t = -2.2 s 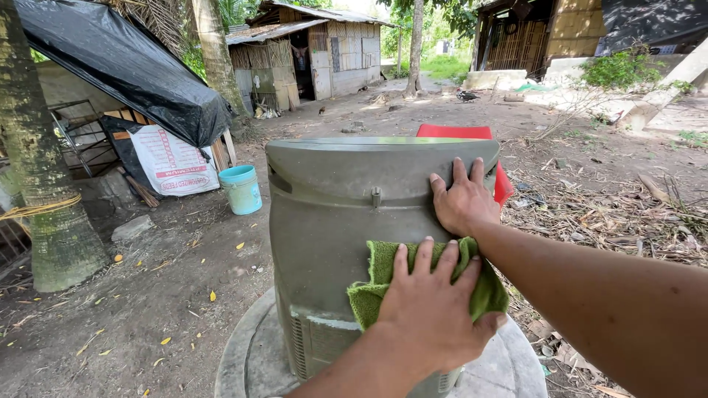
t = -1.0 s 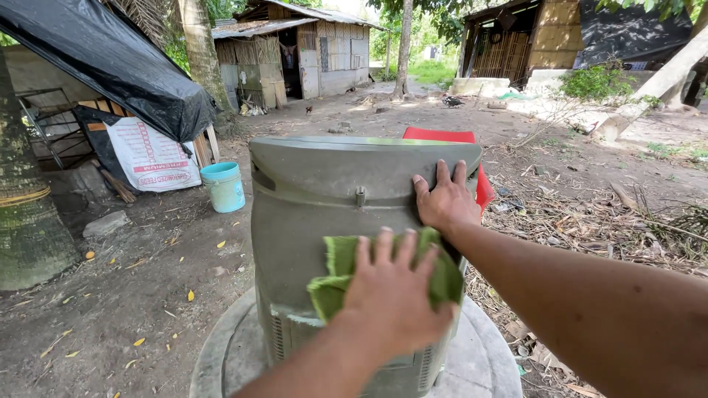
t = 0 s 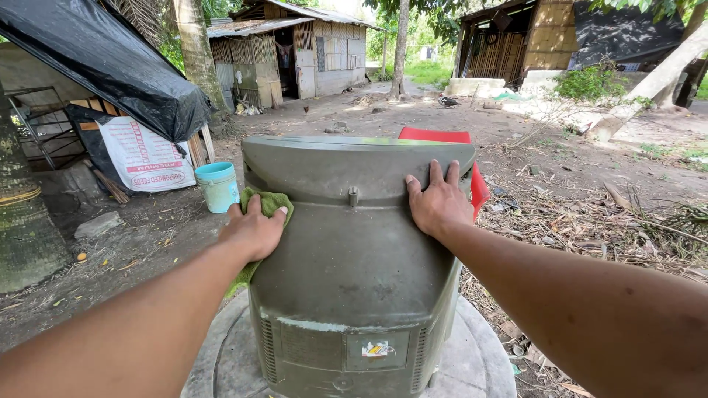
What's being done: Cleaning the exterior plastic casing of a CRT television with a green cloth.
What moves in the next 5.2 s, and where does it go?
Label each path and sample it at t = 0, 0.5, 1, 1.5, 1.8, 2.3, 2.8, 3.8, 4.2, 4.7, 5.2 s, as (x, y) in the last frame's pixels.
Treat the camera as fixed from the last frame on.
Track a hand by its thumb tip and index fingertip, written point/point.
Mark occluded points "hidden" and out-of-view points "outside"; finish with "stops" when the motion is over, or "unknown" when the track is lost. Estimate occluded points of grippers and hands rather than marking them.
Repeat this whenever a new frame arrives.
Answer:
green cloth: (258, 227) (375, 301) (295, 243) (276, 224) (391, 276) (284, 244) (277, 237) (280, 227) (303, 243) (316, 245) (277, 226)
left hand: (282, 208)/(251, 193) (438, 320)/(412, 258) (351, 235)/(324, 203) (324, 217)/(294, 192) (451, 307)/(430, 245) (346, 235)/(317, 204) (317, 223)/(284, 200) (314, 219)/(292, 194) (368, 242)/(343, 204) (378, 246)/(352, 209) (319, 235)/(296, 204)

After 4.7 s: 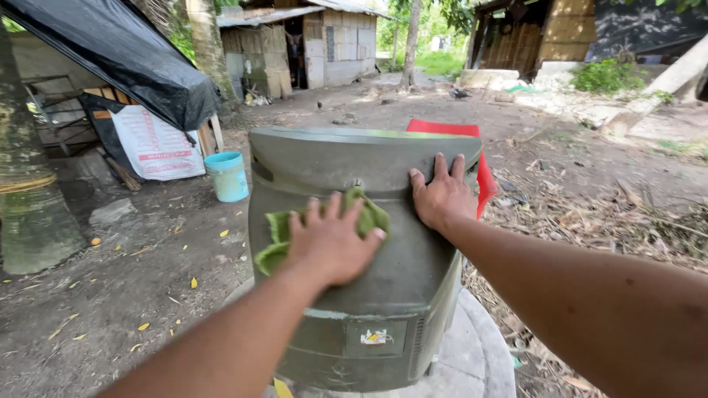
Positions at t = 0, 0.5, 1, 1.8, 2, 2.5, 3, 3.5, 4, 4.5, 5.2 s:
green cloth: (321, 230) (285, 209) (378, 261) (303, 234) (366, 267) (292, 208) (356, 261) (288, 219) (274, 196) (304, 252) (285, 203)
left hand: (380, 233)/(357, 197) (325, 221)/(304, 190) (421, 294)/(432, 250) (356, 239)/(345, 198) (417, 300)/(420, 248) (334, 215)/(322, 179) (413, 293)/(409, 238) (334, 214)/(306, 189) (300, 187)/(266, 170) (361, 271)/(347, 220) (320, 207)/(305, 176)

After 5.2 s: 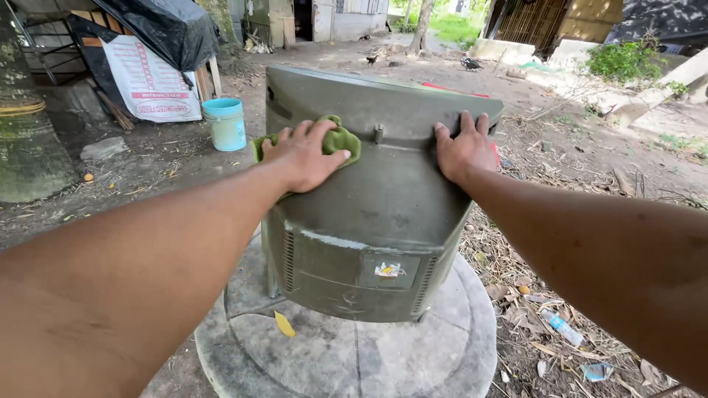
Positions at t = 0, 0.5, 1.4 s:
green cloth: (310, 149) (308, 172) (285, 158)
left hand: (348, 156)/(331, 123) (368, 179)/(341, 139) (311, 148)/(281, 127)

